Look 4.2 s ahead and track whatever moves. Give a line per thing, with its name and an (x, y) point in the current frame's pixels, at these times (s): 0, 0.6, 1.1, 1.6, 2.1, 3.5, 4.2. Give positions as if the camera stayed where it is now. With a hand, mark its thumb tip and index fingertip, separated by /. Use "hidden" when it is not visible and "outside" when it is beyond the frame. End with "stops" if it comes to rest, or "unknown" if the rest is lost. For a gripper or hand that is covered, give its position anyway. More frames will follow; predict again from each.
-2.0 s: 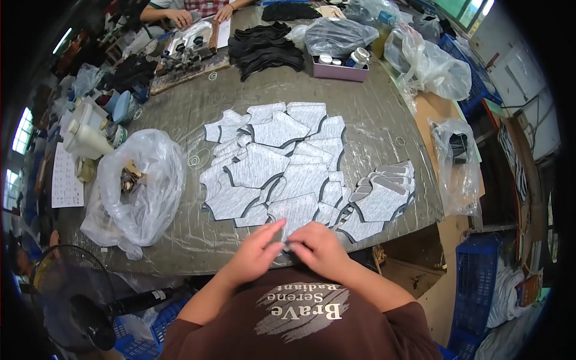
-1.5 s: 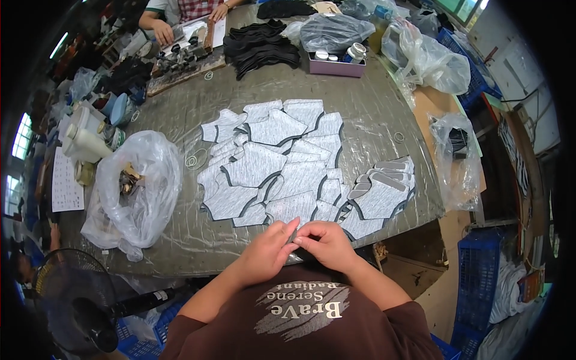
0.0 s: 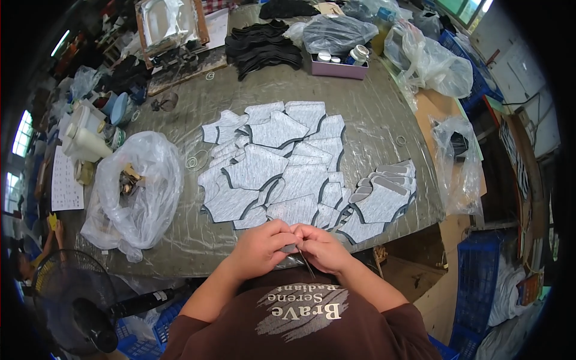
gray heathered fabric panel: (292, 211) (286, 229) (286, 230) (290, 229) (314, 225) (374, 213) (374, 213)
dark gray adhesive strip: (304, 258) (291, 205) (290, 205) (293, 205) (318, 207) (375, 191) (375, 191)
bundle of paper-backed strips: (289, 248) (257, 206) (258, 206) (262, 210) hidden (292, 248) (291, 249)
left hand: (289, 249)/(293, 241) (270, 208)/(267, 211) (270, 209)/(266, 211) (272, 209)/(267, 205) (288, 213)/(290, 207) (307, 266)/(292, 206) (309, 266)/(298, 209)
right hand: (296, 245)/(297, 245) (303, 231)/(304, 224) (305, 231)/(305, 225) (309, 227)/(312, 216) (337, 212)/(334, 207) (292, 241)/(292, 243) (291, 240)/(289, 241)

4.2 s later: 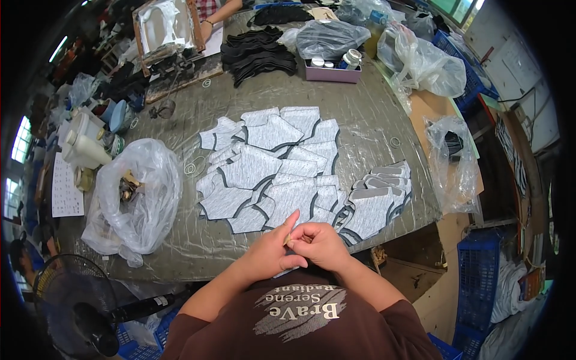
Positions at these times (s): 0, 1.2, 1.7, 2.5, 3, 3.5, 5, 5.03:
gray heathered fabric panel: (292, 198) (290, 200) (301, 191) (284, 250) (284, 251) (283, 252) (334, 246) (342, 238)
dark gray adhesive strip: (290, 249) (306, 253) (307, 256) (276, 228) (282, 232) (282, 231) hidden hidden
bundle of paper-backed strips: (289, 251) (273, 249) (260, 243) (239, 234) (250, 234) hidden (263, 250) (265, 249)
left hand: (307, 267)/(295, 211) (285, 252)/(282, 252) (291, 256)/(285, 253) (255, 233)/(254, 229) (266, 235)/(265, 237) stops
right hand: (289, 242)/(287, 244) (311, 195)/(319, 184) (325, 186)/(327, 187) (302, 249)/(303, 242) (303, 248)/(303, 242) (305, 248)/(304, 243) (344, 224)/(342, 218) (351, 218)/(348, 212)

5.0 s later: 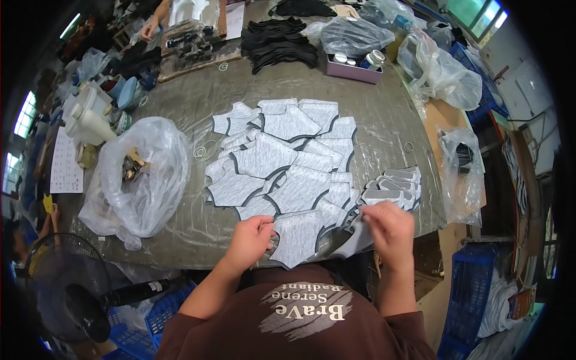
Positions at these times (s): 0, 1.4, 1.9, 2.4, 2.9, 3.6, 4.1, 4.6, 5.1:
gray heathered fabric panel: (358, 238) (387, 217) (387, 217) (387, 217) (387, 217) (387, 217) hidden hidden hidden
gray heathered fabric panel: (297, 237) (297, 237) (297, 237) (300, 239) (299, 240) (329, 232) (385, 215) (381, 218) (381, 218)
gray heathered fabric panel: (300, 188) (300, 188) (300, 188) (300, 188) (300, 188) (300, 188) (303, 189) (296, 217) (296, 214)
dark gray adhesive strip: hidden (301, 242) (296, 219) (298, 221) (297, 221) (333, 214) (384, 197) stops
tan backing paper scraps: hidden (317, 253) (344, 233) hidden hidden (360, 218) hidden hidden hidden
left hand: (271, 224)/(272, 227) (291, 230)/(297, 220) (276, 226)/(272, 224) (280, 223)/(276, 224) (279, 224)/(276, 226) (287, 224)/(284, 214) (280, 226)/(287, 210) (280, 259)/(284, 238) (309, 272)/(299, 211)
right hand: (364, 218)/(363, 212) (311, 229)/(310, 233) (349, 212)/(349, 216) (316, 240)/(314, 232) (317, 240)/(314, 232) (351, 223)/(353, 209) (367, 208)/(360, 201) (322, 225)/(319, 226) (295, 244)/(291, 246)

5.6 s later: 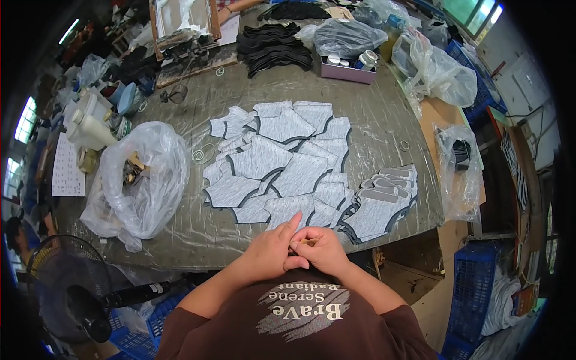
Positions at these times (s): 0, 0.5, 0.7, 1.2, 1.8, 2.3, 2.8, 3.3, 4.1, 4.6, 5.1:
gray heathered fabric panel: (290, 212) (290, 212) (290, 212) (281, 238) (283, 242) (282, 243) (285, 242) (378, 211) stops
gray heathered fabric panel: (261, 157) (261, 157) (261, 157) (261, 157) (261, 157) (261, 157) (261, 157) (260, 157) (284, 211) stops
dark gray adhesive strip: hidden (297, 259) (293, 229) (270, 211) (285, 221) (284, 221) (288, 222) (380, 190) stops
tan backing paper scraps: (311, 242) (314, 263) (332, 237) hidden hidden hidden hidden hidden (299, 244) (300, 245) (307, 243)
left hand: (307, 267)/(297, 214) (293, 246)/(297, 235) (272, 233)/(269, 229) (250, 216)/(251, 214) (265, 225)/(266, 225) (265, 225)/(265, 226) (266, 225)/(265, 224) (255, 187)/(255, 174) (312, 267)/(299, 210) (307, 268)/(306, 219) (286, 242)/(290, 236)
right hand: (293, 243)/(290, 245) (301, 234)/(301, 240) (331, 212)/(333, 214) (291, 257)/(292, 248) (299, 242)/(301, 235) (299, 240)/(303, 236) (303, 236)/(307, 227) (407, 190)/(405, 181) (282, 248)/(281, 246) (287, 252)/(286, 255) (305, 228)/(301, 231)

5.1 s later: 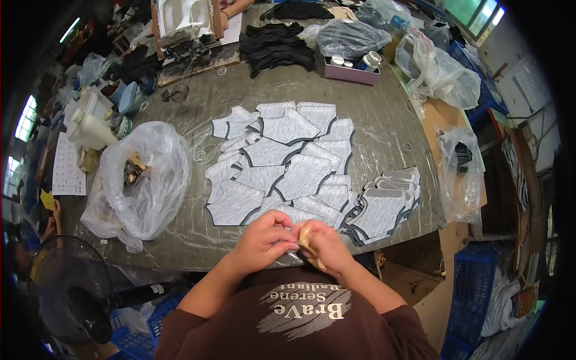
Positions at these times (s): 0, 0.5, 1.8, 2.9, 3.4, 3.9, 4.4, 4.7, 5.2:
gray heathered fabric panel: (290, 214) (285, 232) (290, 231) (376, 214) stops
dark gray adhesive strip: (295, 255) (298, 216) (301, 216) (385, 195) stops
dark gray adhesive strip: hidden hidden hidden hidden hidden hidden hidden (278, 239) (257, 226)
bundle of paper-backed strips: hidden (248, 239) hidden hidden hidden hidden hidden hidden (231, 264)
tan backing paper scraps: (309, 246) hidden hidden hidden (293, 245) (292, 248) (294, 248) (300, 255) (317, 239)
left hand: (288, 244)/(292, 238) (279, 212)/(278, 210) (281, 208)/(278, 208) (308, 270)/(289, 207) (303, 269)/(295, 216) (303, 268)/(294, 217) (302, 266)/(295, 216) (291, 249)/(295, 221) (243, 239)/(242, 234)
right hand: (307, 230)/(303, 233) (308, 242)/(309, 235) (310, 238)/(315, 231) (278, 255)/(277, 251) (279, 255)/(277, 254) (278, 258)/(279, 257) (278, 258)/(278, 256) (280, 250)/(281, 250) (312, 217)/(314, 218)

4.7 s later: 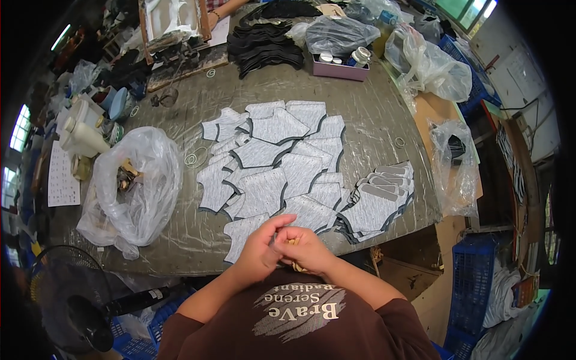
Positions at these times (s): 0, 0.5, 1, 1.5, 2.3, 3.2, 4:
gray heathered fabric panel: (244, 234) (244, 234) (246, 243) (246, 244) (375, 210) stops
gray heathered fabric panel: (262, 191) (262, 191) (262, 191) (262, 191) (274, 205) (268, 213) (268, 213)
dark gray adhesive strip: (273, 239) (252, 227) (249, 224) (248, 222) (373, 189) stops
bundle of paper-backed strips: hidden (227, 266) (220, 264) (219, 264) hidden hidden (235, 252)
tan backing paper scraps: (295, 255) (312, 238) hidden hidden hidden (290, 244) (315, 218)
left hand: (285, 248)/(290, 221) (239, 240)/(237, 235) (230, 229)/(230, 227) (231, 227)/(230, 227) (261, 243)/(262, 224) (302, 270)/(293, 210) (253, 212)/(251, 214)
right hand: (276, 250)/(276, 250) (307, 216)/(308, 217) (276, 247)/(270, 238) (278, 245)/(272, 238) (392, 189)/(390, 182) (276, 250)/(274, 249) (306, 216)/(309, 215)

